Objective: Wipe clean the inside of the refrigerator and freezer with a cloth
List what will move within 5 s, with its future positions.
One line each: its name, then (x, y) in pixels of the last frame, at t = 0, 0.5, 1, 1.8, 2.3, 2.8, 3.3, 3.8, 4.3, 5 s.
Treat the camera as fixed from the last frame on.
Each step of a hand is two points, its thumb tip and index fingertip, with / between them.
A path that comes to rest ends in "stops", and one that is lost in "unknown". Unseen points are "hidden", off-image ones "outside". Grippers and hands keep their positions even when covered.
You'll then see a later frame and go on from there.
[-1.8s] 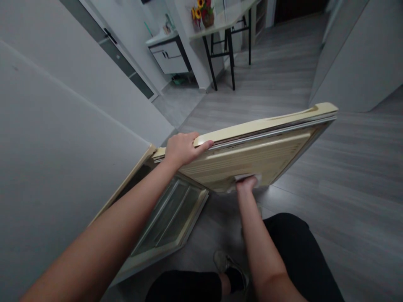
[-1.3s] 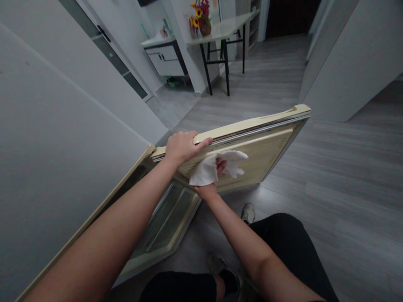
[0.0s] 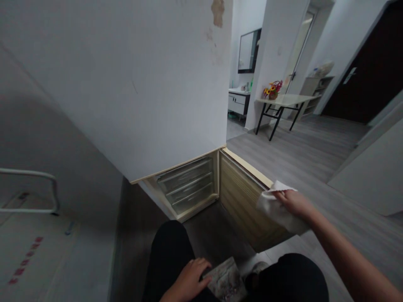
white cleaning cloth: (278, 207) (240, 223) (179, 232) (229, 250) (233, 252) (228, 251) (232, 244) (232, 240) (234, 236) (233, 237)
small freezer door: (249, 201) (229, 201) (192, 210) (181, 193) (177, 195) stops
left hand: (211, 281)/(214, 270) (242, 278)/(232, 235) unknown
right hand: (274, 190)/(276, 199) (236, 209)/(237, 209) (197, 212)/(193, 209) (232, 228)/(223, 234) (236, 227)/(226, 234) (232, 228)/(222, 234) (234, 226)/(224, 232) stops

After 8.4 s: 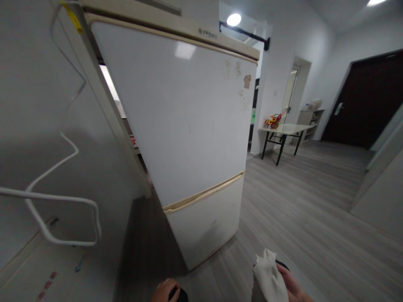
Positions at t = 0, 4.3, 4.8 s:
white cleaning cloth: (268, 277) (286, 287) (289, 292)
right hand: (267, 263)/(258, 271) (290, 275)/(284, 283) (289, 274)/(285, 279)

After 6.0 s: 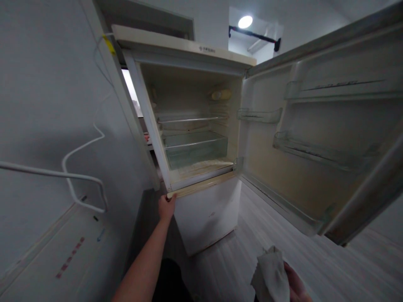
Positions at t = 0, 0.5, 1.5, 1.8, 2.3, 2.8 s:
white cleaning cloth: (271, 275) (267, 280) outside outside outside outside
small freezer door: (207, 215) (217, 228) (263, 238) (265, 240) (273, 238) (272, 234)
left hand: (175, 194)/(170, 198) (195, 232)/(184, 235) outside/(281, 272) outside/(284, 272) (306, 249)/(288, 224) (310, 270)/(297, 235)
right hand: (276, 263)/(270, 267) (271, 262)/(265, 267) (309, 282)/(297, 286) (309, 280)/(297, 285) (326, 296)/(314, 291) (323, 294)/(314, 291)

